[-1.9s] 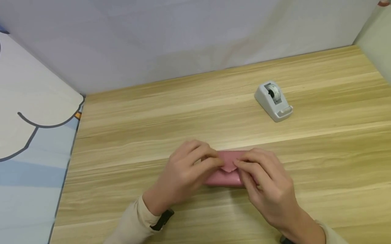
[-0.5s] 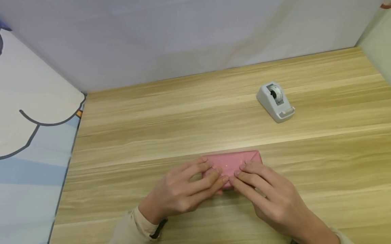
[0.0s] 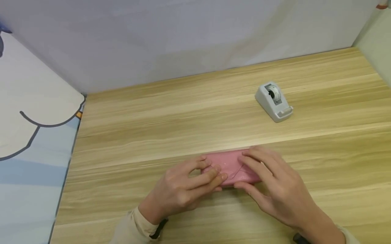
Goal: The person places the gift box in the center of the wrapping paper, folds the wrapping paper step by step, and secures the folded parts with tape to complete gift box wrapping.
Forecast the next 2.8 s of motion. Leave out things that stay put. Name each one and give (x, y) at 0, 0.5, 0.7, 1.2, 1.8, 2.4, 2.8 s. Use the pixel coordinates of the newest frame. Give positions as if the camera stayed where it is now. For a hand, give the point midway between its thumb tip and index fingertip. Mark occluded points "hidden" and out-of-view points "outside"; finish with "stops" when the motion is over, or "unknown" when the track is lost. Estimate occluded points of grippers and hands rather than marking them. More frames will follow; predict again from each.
left hand: (220, 178) (220, 177) (214, 180) (209, 175) (198, 154) (225, 174) unknown
right hand: (234, 170) (231, 177) (230, 176) (233, 178) stops

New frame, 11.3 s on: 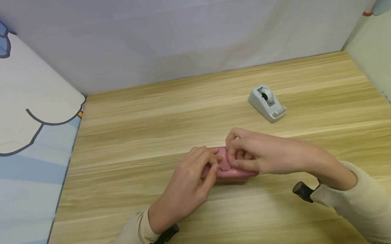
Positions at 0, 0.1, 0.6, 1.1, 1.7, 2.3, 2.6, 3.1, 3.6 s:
left hand: (213, 166) (213, 165) (214, 163) (212, 169) (212, 171) (210, 172) (211, 172) (210, 175) unknown
right hand: (229, 164) (230, 163) (231, 164) (232, 168) stops

